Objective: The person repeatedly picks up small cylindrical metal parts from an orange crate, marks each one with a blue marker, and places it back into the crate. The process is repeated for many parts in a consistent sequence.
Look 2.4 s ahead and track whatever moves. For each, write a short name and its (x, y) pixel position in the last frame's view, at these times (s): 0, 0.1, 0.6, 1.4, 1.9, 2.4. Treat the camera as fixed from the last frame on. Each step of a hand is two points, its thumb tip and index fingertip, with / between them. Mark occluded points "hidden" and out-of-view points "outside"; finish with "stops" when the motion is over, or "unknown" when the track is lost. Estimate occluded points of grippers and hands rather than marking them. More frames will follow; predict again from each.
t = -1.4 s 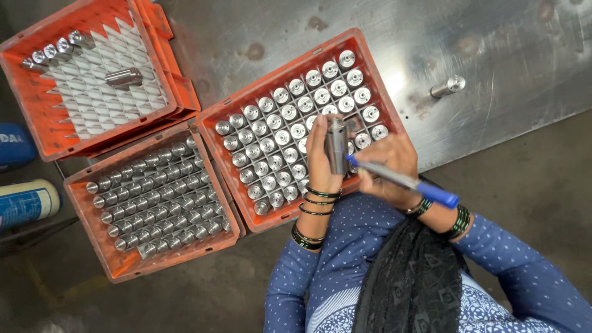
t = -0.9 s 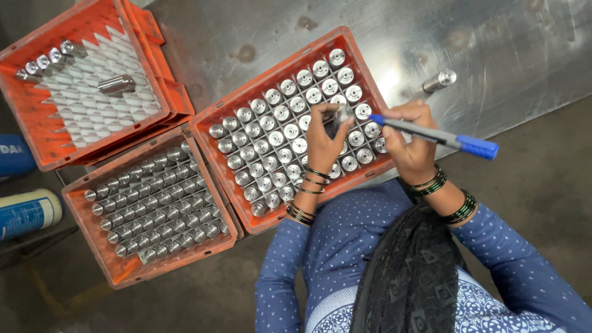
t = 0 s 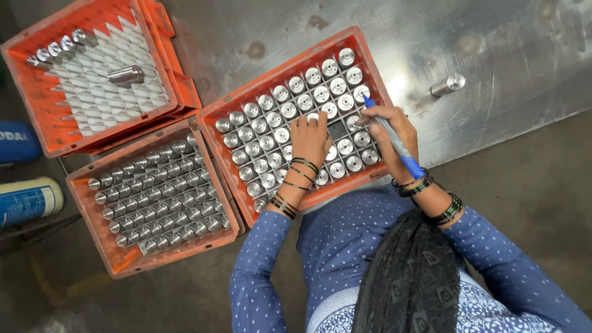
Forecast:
blue marker pen: (395, 139) (402, 136) (406, 150) (393, 177) (418, 136) (406, 129)
cylindrical metal part: hidden hidden (315, 115) (325, 130) (324, 117) hidden
left hand: (333, 133)/(323, 107) (323, 125)/(305, 109) (289, 94)/(321, 83) (300, 100)/(323, 102) (336, 113)/(321, 106) (327, 135)/(309, 116)
right hand: (373, 126)/(371, 112) (383, 125)/(384, 101) (356, 141)/(362, 126) (348, 150)/(350, 143) (368, 132)/(376, 122) (373, 117)/(379, 104)

